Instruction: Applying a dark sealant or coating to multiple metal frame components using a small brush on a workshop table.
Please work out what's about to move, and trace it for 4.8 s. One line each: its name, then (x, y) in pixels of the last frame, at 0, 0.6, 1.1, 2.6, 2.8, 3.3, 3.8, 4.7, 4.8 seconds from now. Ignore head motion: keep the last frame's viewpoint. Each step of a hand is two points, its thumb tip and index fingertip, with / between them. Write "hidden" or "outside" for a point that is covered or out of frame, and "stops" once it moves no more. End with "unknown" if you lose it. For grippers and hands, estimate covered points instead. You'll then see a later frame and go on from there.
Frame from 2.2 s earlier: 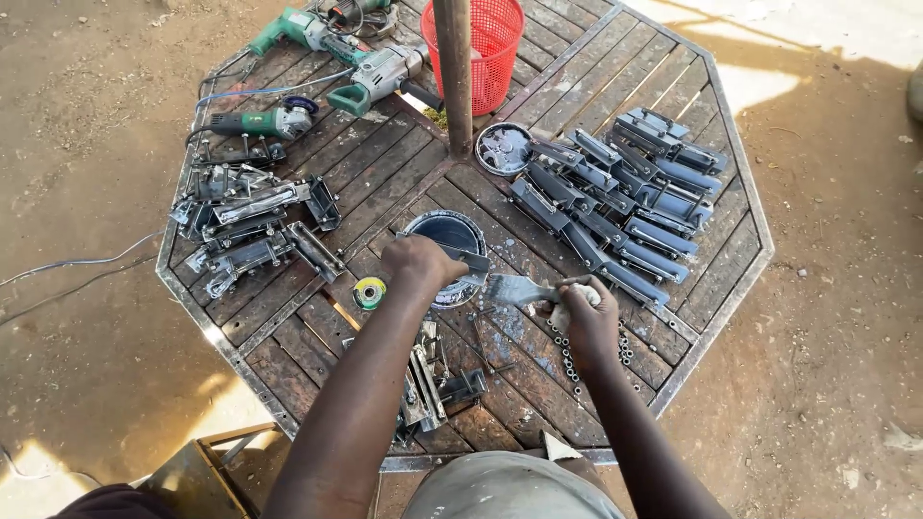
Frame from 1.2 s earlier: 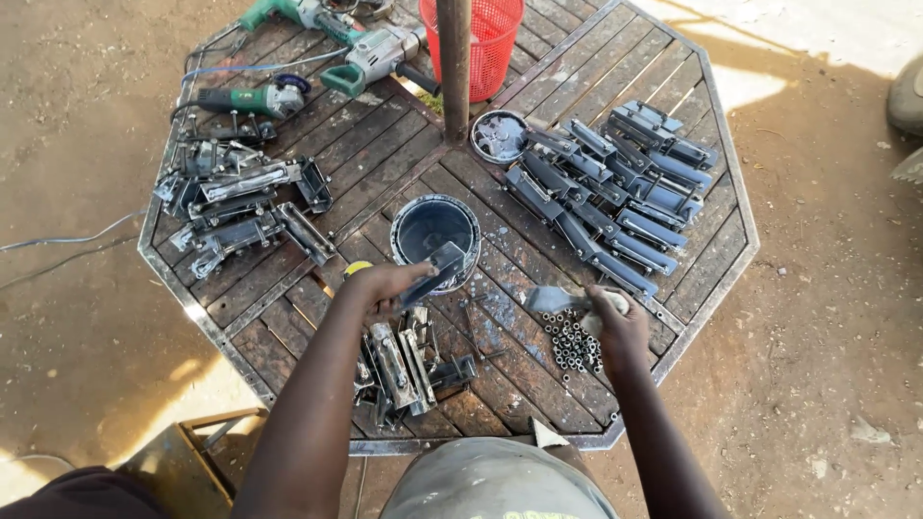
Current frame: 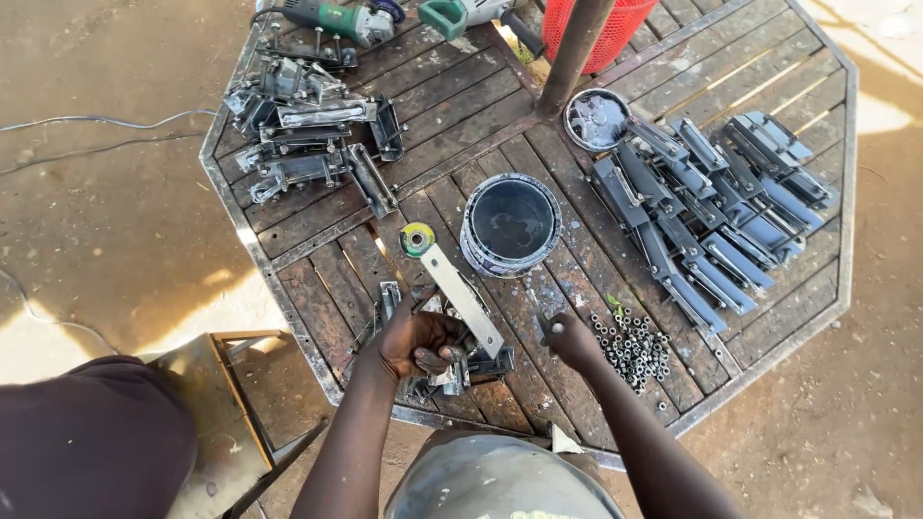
paint brush with rag-wrapped handle: hidden (589, 355) (583, 328) (559, 311) (569, 313) hidden hidden hidden hidden
metal channel bracket with flat plate: (459, 303) (488, 301) (509, 282) (515, 288) (530, 294) (600, 333) (671, 309) (680, 123) (682, 132)
thin metal bar with two bolts: (538, 310) (570, 301) (549, 296) (533, 294) (548, 299) (627, 341) (703, 305) hidden hidden
left hand: (432, 286)/(469, 340) (464, 281)/(494, 342) (486, 262)/(506, 325) (503, 268)/(503, 324) (527, 269)/(520, 329) (590, 295)/(586, 357) (586, 283)/(596, 315) (556, 295)/(563, 308) (556, 294)/(563, 306)
right hand: (546, 343)/(546, 335) (565, 322)/(559, 321) (557, 316)/(549, 315) (521, 324)/(540, 280) (532, 329)/(554, 285) (624, 339)/(610, 327) (692, 307)/(680, 303) (691, 109)/(707, 99) (700, 102)/(718, 94)

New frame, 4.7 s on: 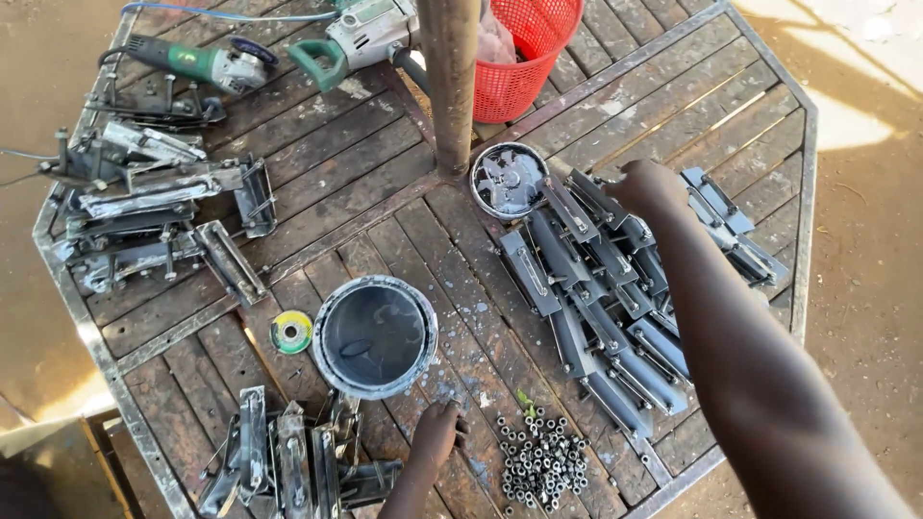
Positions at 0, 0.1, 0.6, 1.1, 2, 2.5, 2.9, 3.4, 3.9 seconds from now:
paint brush with rag-wrapped handle: hidden hidden (519, 479) outside (406, 322) stops
metal channel bracket with flat plate: (254, 440) (254, 440) (254, 440) (250, 431) (272, 371) (327, 352) (336, 375) (317, 384) (366, 375)
thin metal bar with two bolts: hidden hidden hidden hidden hidden (312, 352) (372, 373) (329, 388) (389, 389)
left hand: (456, 401)/(463, 416) (452, 404)/(461, 417) (404, 487)/(416, 500) (216, 473)/(191, 478) (250, 425)/(204, 406) (288, 416)/(277, 382) (279, 402)/(299, 381) (246, 439)/(269, 399) (314, 438)/(326, 442)
right hand: (602, 190)/(625, 175) (605, 191)/(631, 176) (518, 407)/(514, 389) (383, 469)/(388, 454) (411, 343)/(427, 337) (333, 414)/(354, 398) (273, 495)/(287, 482) (321, 491)/(309, 516) (313, 489)/(338, 478)

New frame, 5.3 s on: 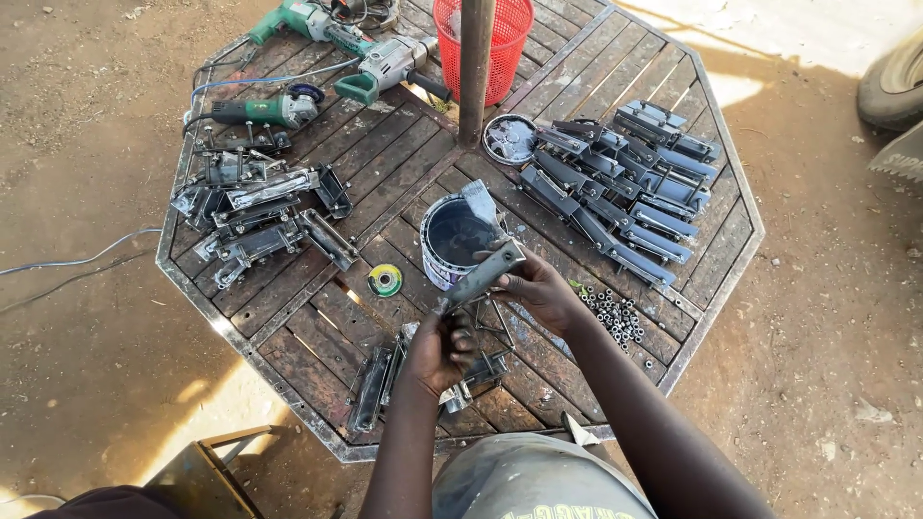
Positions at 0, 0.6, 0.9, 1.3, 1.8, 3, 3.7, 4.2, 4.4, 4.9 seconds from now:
paint brush with rag-wrapped handle: (490, 216) (490, 216) (490, 216) (497, 213) (500, 156) (494, 204) (508, 209) (498, 213) (504, 218) (491, 214)
metal channel bracket with flat plate: (482, 277) (478, 266) (427, 253) (418, 253) (402, 228) (387, 250) (421, 241) (414, 248) (417, 248) (440, 248)
left hand: (454, 309)/(461, 322) (450, 290)/(449, 304) (415, 279)/(416, 283) (406, 276)/(408, 283) (380, 255)/(385, 266) (375, 271)/(383, 281) (391, 263)/(404, 273) (395, 267)/(403, 279) (394, 273)/(401, 282) (415, 260)/(428, 273)
right hand: (497, 276)/(492, 245) (526, 255)/(516, 237) (503, 236)/(526, 236) (507, 227)/(517, 233) (525, 158)/(526, 147) (510, 182)/(516, 191) (516, 190)/(519, 199) (501, 202)/(505, 207) (507, 206)/(512, 210) (505, 184)/(507, 193)

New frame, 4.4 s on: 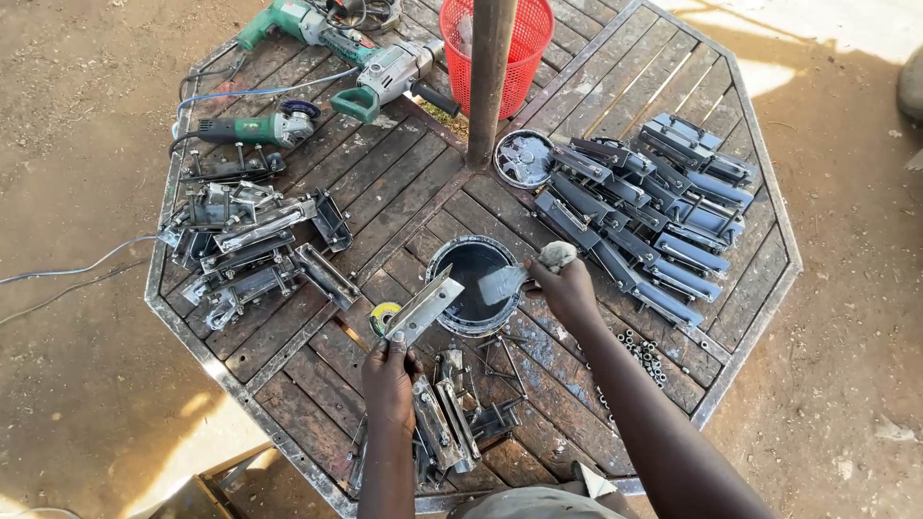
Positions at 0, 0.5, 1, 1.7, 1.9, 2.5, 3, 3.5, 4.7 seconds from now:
paint brush with rag-wrapped handle: (521, 277) (509, 279) (496, 283) (514, 267) (552, 250) (513, 264) (560, 253) (499, 287) (495, 267)
metal channel bracket with flat plate: (424, 307) (449, 306) (447, 308) (448, 299) (443, 298) (450, 294) (442, 284) (457, 282) (465, 259)
left hand: (398, 336)/(406, 346) (421, 321)/(435, 334) (421, 328)/(425, 326) (415, 323)/(428, 332) (401, 328)/(421, 332) (418, 318)/(433, 324) (418, 317)/(414, 314) (438, 299)/(463, 300) (439, 287)/(456, 287)
right hand: (525, 264)/(529, 266) (524, 247)/(525, 253) (500, 258)/(506, 266) (530, 243)/(532, 249) (566, 233)/(568, 241) (523, 244)/(525, 246) (551, 263)/(559, 252) (492, 292)/(496, 273) (487, 271)/(497, 250)

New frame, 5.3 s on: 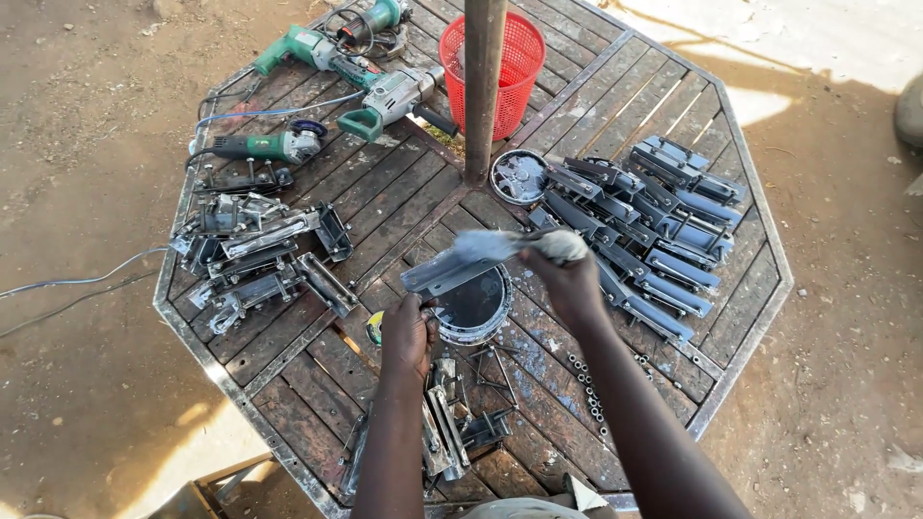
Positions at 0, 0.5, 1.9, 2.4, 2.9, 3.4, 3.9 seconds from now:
paint brush with rag-wrapped handle: (512, 245) (550, 223) (495, 248) (497, 243) (526, 242) (587, 243) (587, 250)
left hand: (422, 306)/(440, 304) (416, 304)/(433, 305) (420, 293)/(437, 291) (421, 286)/(438, 285) (421, 284)/(440, 281) (413, 288)/(415, 279) (408, 298)/(424, 297)
right hand: (513, 256)/(522, 242) (544, 237)/(555, 225) (498, 249)/(498, 246) (497, 245)/(494, 238) (540, 225)/(541, 220) (608, 227)/(604, 232) (595, 244)/(591, 242)

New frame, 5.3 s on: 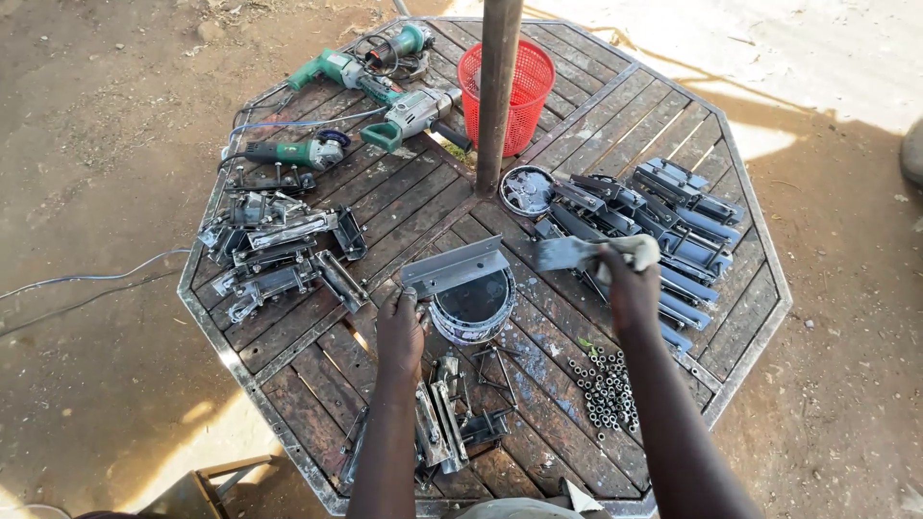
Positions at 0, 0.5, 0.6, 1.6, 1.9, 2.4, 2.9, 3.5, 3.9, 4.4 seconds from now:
paint brush with rag-wrapped handle: (591, 254) (539, 270) (564, 269) (694, 265) (676, 271) (675, 269) (655, 274) (667, 274) (704, 291) (705, 298)
metal channel bracket with flat plate: (454, 268) (477, 283) (479, 283) (587, 309) (609, 298) (608, 300) (588, 300) (607, 315) (593, 315) (534, 349)
left hand: (407, 291)/(427, 295) (441, 298)/(440, 289) (434, 302)/(443, 296) (531, 322)/(539, 301) (562, 306)/(580, 303) (559, 304)/(576, 317) (545, 311)/(557, 300) (566, 323)/(581, 335) (539, 336)/(551, 313) (494, 342)/(505, 334)
right hand: (596, 249)/(596, 248) (549, 260)/(552, 258) (575, 259)/(579, 259) (717, 251)/(713, 252) (697, 252)/(692, 254) (693, 259)/(690, 260) (671, 260)/(667, 263) (680, 253)/(672, 258) (716, 284)/(716, 289) (720, 288)/(718, 296)

